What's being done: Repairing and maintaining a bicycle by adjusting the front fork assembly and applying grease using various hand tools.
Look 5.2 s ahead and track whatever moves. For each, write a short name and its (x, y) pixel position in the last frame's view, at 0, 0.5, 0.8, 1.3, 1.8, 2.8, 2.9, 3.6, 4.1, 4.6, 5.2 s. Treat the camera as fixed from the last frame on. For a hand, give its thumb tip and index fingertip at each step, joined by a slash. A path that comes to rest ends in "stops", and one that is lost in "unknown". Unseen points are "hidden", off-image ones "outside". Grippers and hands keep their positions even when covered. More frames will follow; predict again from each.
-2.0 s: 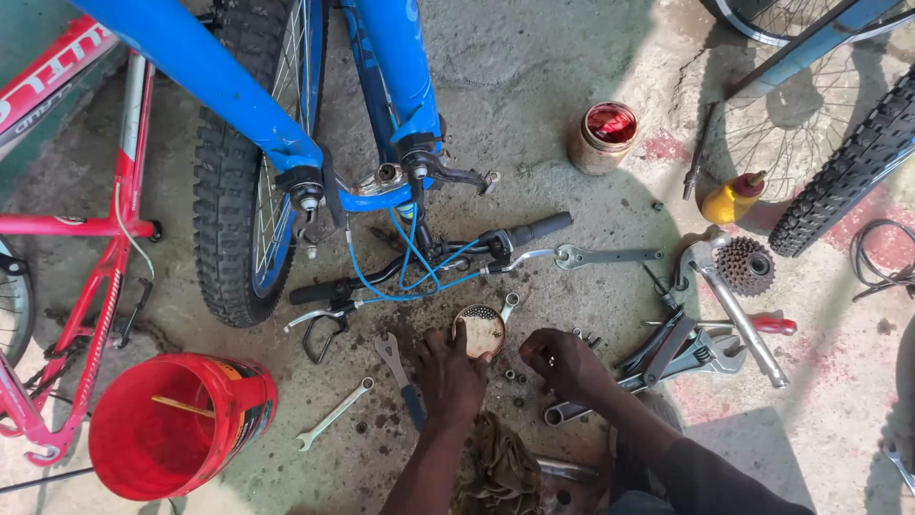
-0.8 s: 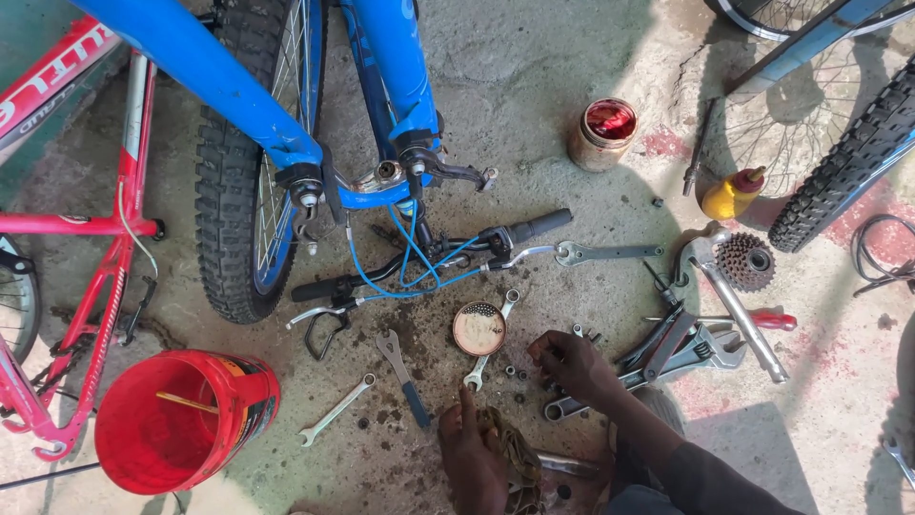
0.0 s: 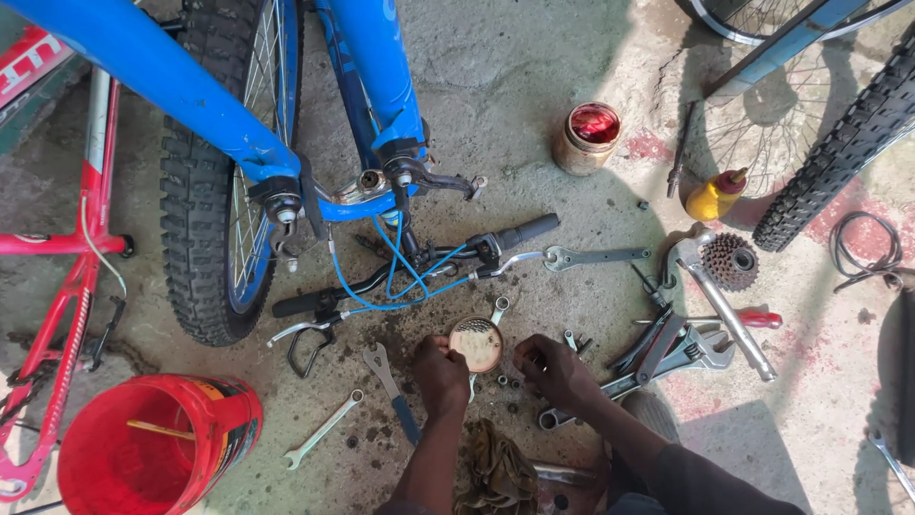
round lid holding ball bearings: (475, 345) (527, 342) (519, 340) (525, 341) (530, 333) (522, 332) stops
silver combination wrench: (486, 343) (492, 332) (489, 333) (490, 331) (483, 338) (472, 349) (471, 351) (477, 331) (466, 358) stops
jar of red grease: (586, 137) (586, 137) (586, 137) (586, 137) (586, 137) (582, 163) (579, 163) (574, 259) stops
dark metal axle rod: hidden hidden hidden hidden hidden hidden hidden hidden (545, 377) (486, 375) (367, 491)
left hand: (450, 350)/(446, 341) (473, 354)/(481, 347) (507, 350)/(487, 347) (471, 344)/(478, 342) (473, 365)/(476, 364) (503, 367)/(508, 360) (506, 367)/(511, 362) (479, 382)/(478, 378) (528, 405)/(528, 379) (489, 380)/(487, 366) outside/(355, 489)
right hand: (519, 363)/(519, 360) (547, 342)/(545, 335) (544, 346)/(538, 335) (547, 345)/(543, 337) (559, 333)/(565, 323) (585, 207)/(595, 176) (585, 204)/(592, 183) (603, 279)/(631, 256) (577, 354)/(577, 347) (541, 408)/(525, 408) outside

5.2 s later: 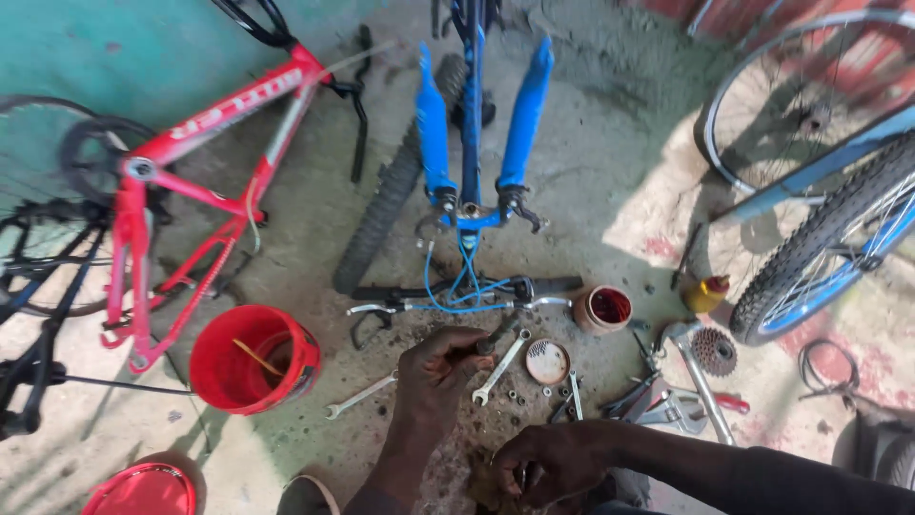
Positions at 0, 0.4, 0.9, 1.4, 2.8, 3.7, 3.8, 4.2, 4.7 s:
dark metal axle rod: (489, 343) (418, 377) (201, 257) (228, 236) (227, 223) (198, 203) (176, 190) (217, 279) (344, 288)
yellow toothbrush: (257, 358) (257, 358) (257, 358) hidden hidden (309, 316) (294, 319) (333, 336) (361, 351)
left hand: (488, 365)/(485, 338) (407, 406)/(401, 372) (197, 288)/(196, 297) (222, 259)/(213, 257) (214, 252)/(209, 239) (184, 229)/(194, 234) (171, 230)/(189, 236) (222, 309)/(209, 291) (328, 342)/(339, 334)
right hand: (532, 500)/(524, 495) outside (416, 442)/(425, 437) (320, 338)/(337, 355) (333, 344)/(336, 340) (316, 319)/(328, 322) (309, 325)/(319, 332) (382, 369)/(375, 350) (408, 393)/(396, 364)

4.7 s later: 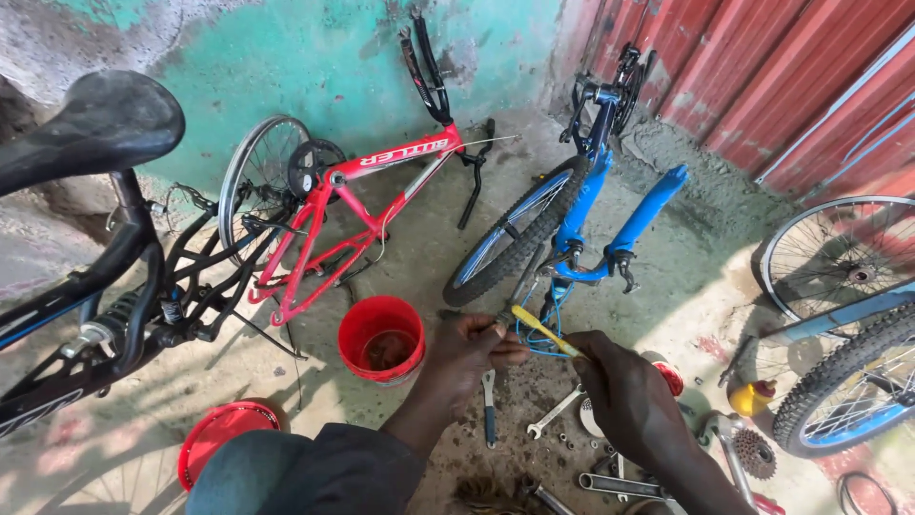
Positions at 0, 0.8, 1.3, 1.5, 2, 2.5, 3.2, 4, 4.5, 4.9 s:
dark metal axle rod: (515, 298) (488, 292) (513, 297) (500, 293) (511, 308) (484, 286) (504, 296) (481, 291) (468, 245) (473, 243)
yellow toothbrush: (548, 333) (545, 327) (507, 317) (505, 321) (507, 315) (528, 322) (515, 319) (534, 308) (552, 222) (576, 213)
left hand: (499, 331)/(502, 330) (487, 327)/(491, 327) (501, 335)/(493, 337) (485, 327)/(479, 322) (497, 335)/(498, 337) (471, 316)/(479, 318) (492, 329)/(499, 330) (470, 320)/(484, 327) (467, 289)/(482, 290) (474, 280)/(485, 282)
right hand: (582, 366)/(571, 347) (580, 365)/(564, 338) (553, 358)/(542, 334) (554, 362)/(542, 344) (547, 358)/(536, 337) (568, 355)/(556, 335) (546, 345)/(538, 339) (564, 330)/(555, 332) (561, 299)/(551, 306) (570, 290)/(560, 294)

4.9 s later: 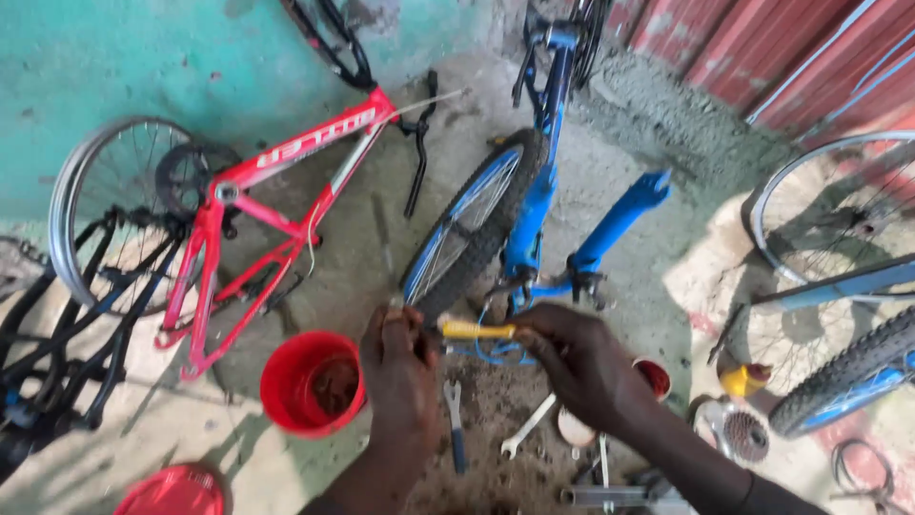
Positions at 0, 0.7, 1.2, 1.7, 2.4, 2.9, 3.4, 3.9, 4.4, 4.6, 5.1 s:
dark metal axle rod: (390, 272) (455, 299) (453, 332) (473, 371) (460, 342) (442, 344) (459, 340) (468, 352) (471, 348) (475, 351) (465, 349)
yellow toothbrush: (480, 330) (504, 364) (475, 380) (492, 408) (474, 389) (488, 382) (484, 381) (485, 386) (483, 377) (488, 379) (488, 384)
left hand: (399, 322)/(413, 324) (447, 342)/(455, 346) (438, 387)/(451, 397) (454, 419)/(467, 423) (448, 397)/(463, 402) (434, 386)/(444, 393) (441, 398)/(448, 405) (445, 403)/(447, 401) (455, 394)/(466, 390) (452, 397)/(467, 402) (436, 385)/(452, 392)
right hand: (521, 336)/(510, 338) (551, 377)/(545, 374) (521, 392)/(517, 393) (531, 429)/(532, 435) (512, 405)/(515, 399) (524, 402)/(524, 405) (521, 405)/(519, 406) (527, 412)/(532, 420) (524, 401)/(526, 399) (527, 407)/(532, 409) (528, 399)/(534, 401)

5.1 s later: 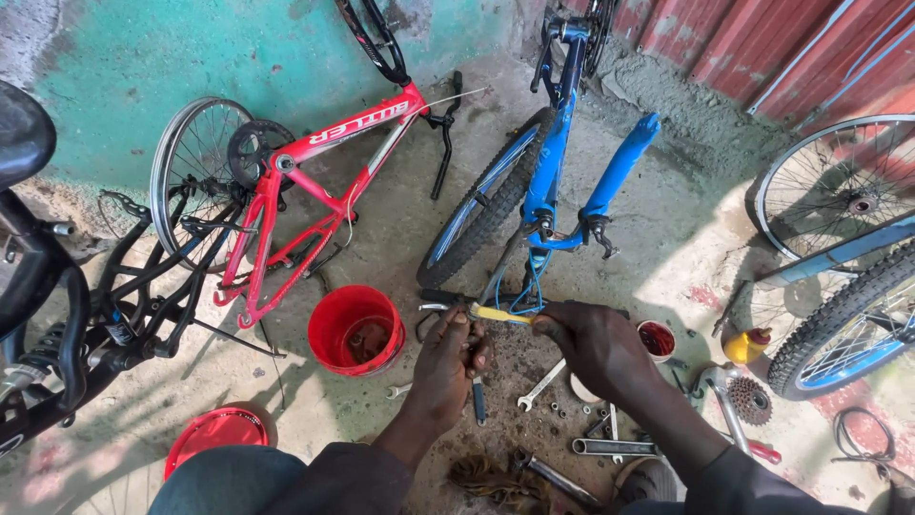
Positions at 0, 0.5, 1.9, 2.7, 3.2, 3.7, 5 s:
dark metal axle rod: (486, 289) (479, 289) (488, 325) (471, 305) (481, 313) (467, 308) (499, 318)
yellow toothbrush: (505, 316) (500, 319) (585, 263) (508, 321) (508, 318) (540, 301) (497, 318)
left hand: (461, 318)/(474, 325) (455, 321)/(457, 333) (492, 340)/(499, 351) (478, 334)/(486, 330) (485, 329)/(492, 328) (458, 312)/(475, 299) (505, 339)/(518, 343)
right hand: (538, 326)/(542, 333) (528, 328)/(533, 343) (554, 313)/(551, 308) (538, 331)/(545, 332) (536, 330)/(543, 336) (567, 318)/(565, 316) (526, 327)/(530, 340)

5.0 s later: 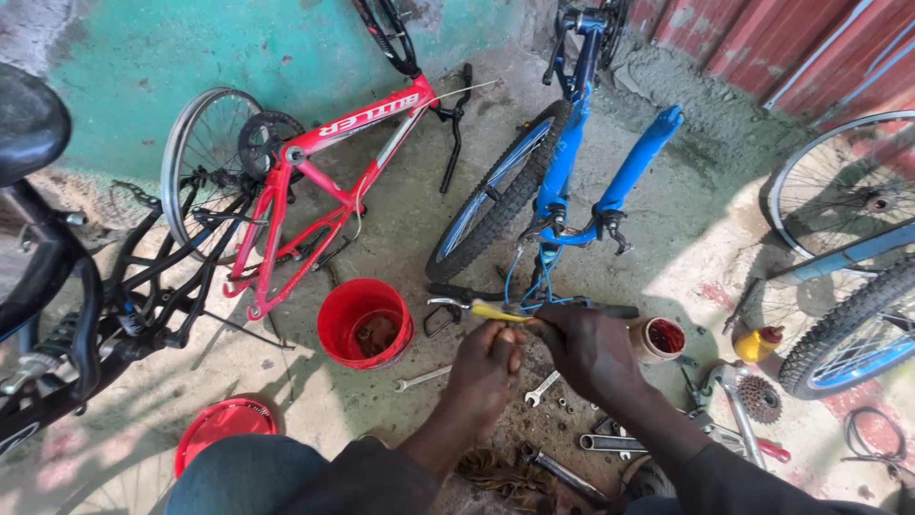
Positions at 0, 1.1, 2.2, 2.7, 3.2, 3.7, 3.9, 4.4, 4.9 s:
dark metal axle rod: (506, 315) (461, 301) (478, 312) (470, 311) (463, 294) (485, 312) (478, 310) (469, 298) (468, 298)
yellow toothbrush: (503, 315) (526, 309) (502, 316) (496, 313) (519, 300) (500, 313) (508, 315) (517, 303) (529, 324)
left hand: (511, 336)/(525, 340) (461, 314)/(474, 320) (491, 335)/(503, 331) (482, 330)/(493, 325) (458, 310)/(479, 308) (491, 337)/(497, 337) (489, 336)/(496, 333) (470, 318)/(484, 319) (473, 315)/(483, 316)
right hand: (533, 323)/(537, 337) (554, 324)/(562, 333) (532, 326)/(539, 331) (525, 322)/(532, 327) (547, 318)/(551, 331) (529, 322)/(537, 330) (529, 322)/(541, 335) (544, 317)/(555, 326) (553, 329)/(566, 328)

